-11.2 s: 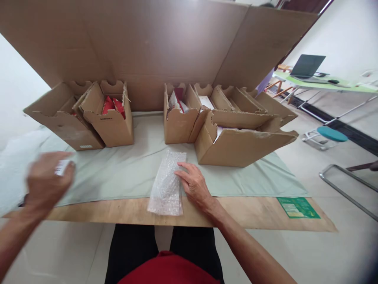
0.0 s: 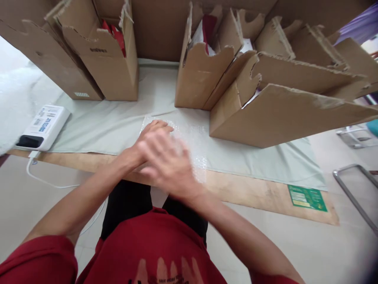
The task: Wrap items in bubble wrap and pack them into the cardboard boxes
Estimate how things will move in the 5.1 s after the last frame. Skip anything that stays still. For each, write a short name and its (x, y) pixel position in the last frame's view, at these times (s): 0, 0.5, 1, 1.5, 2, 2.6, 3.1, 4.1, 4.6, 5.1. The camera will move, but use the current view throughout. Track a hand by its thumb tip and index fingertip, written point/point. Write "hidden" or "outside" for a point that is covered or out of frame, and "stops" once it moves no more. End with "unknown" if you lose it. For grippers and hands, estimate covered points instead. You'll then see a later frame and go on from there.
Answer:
small bubble wrap sheet: (180, 144) (174, 145) (179, 150) (179, 149) (182, 152) (180, 155) (181, 160) outside (312, 86) (305, 93)
left hand: (168, 138)/(171, 132) (151, 179)/(159, 156) (150, 145)/(149, 146) (151, 140)/(149, 130) (152, 142)/(154, 128) (150, 148)/(147, 132) (157, 146)/(152, 149) (308, 25)/(320, 29) (264, 77)/(260, 87) (282, 72)/(275, 79)
right hand: (140, 176)/(140, 152) (201, 172)/(192, 171) (209, 165)/(210, 153) (209, 153)/(211, 143) (210, 157)/(212, 152) (208, 162)/(215, 144) (215, 166)/(222, 147) outside (352, 111)/(335, 114) (343, 108)/(324, 111)

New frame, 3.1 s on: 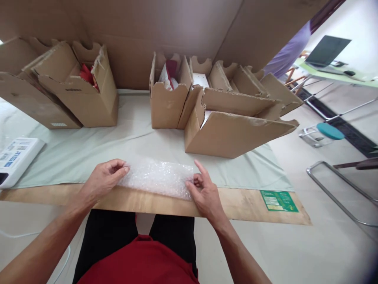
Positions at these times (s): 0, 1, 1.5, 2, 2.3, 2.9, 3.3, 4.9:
small bubble wrap sheet: (157, 177) (258, 79) (228, 113) (225, 119) (229, 119) (132, 75) stops
cardboard box with white items: (234, 126) (234, 126) (234, 126) (234, 126) (234, 126) (234, 126) (238, 133) (114, 145)
left hand: (131, 167)/(128, 170) (210, 81)/(220, 82) (209, 105)/(209, 112) (218, 102)/(217, 107) (241, 107)/(226, 113) (218, 123)/(210, 104) (213, 133)/(205, 111) (135, 198)/(94, 188)
right hand: (189, 180)/(193, 161) (324, 100)/(329, 84) (276, 126)/(267, 128) (271, 124)/(261, 126) (267, 106)/(265, 123) (295, 129)/(290, 122) (262, 138)/(262, 131) (150, 129)/(153, 117)

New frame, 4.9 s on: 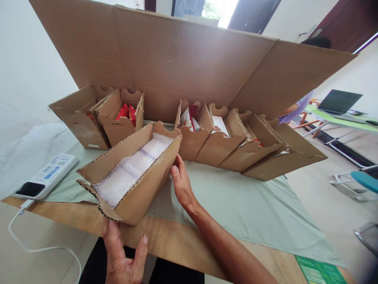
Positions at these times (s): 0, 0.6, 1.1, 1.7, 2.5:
cardboard box with white items: (137, 175) (142, 149) (158, 132) (161, 123) (161, 123)
cardboard box with red packets: (123, 118) (123, 118) (123, 118) (123, 118) (118, 137)
left hand: (144, 236)/(110, 217) (157, 201)/(138, 179) (174, 167)/(158, 148) (137, 169)/(131, 155) (72, 171)/(75, 163)
right hand: (172, 165)/(173, 152) (167, 167)/(161, 159) (171, 165)/(167, 158) (161, 168)/(158, 172) (124, 142)/(118, 144)

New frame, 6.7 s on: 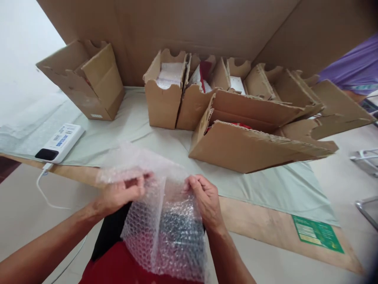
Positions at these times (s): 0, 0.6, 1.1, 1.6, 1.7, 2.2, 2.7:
cardboard box with red packets: (254, 138) (254, 138) (254, 138) (254, 138) (254, 139) (289, 161) (332, 159)
large bubble wrap sheet: (159, 209) (169, 190) (165, 182) stops
right hand: (190, 175)/(187, 187) (186, 173)/(187, 160) (213, 171)/(210, 158) (280, 163)/(297, 155) (277, 162)/(295, 154) (299, 194)/(316, 191) (296, 212)/(296, 205)

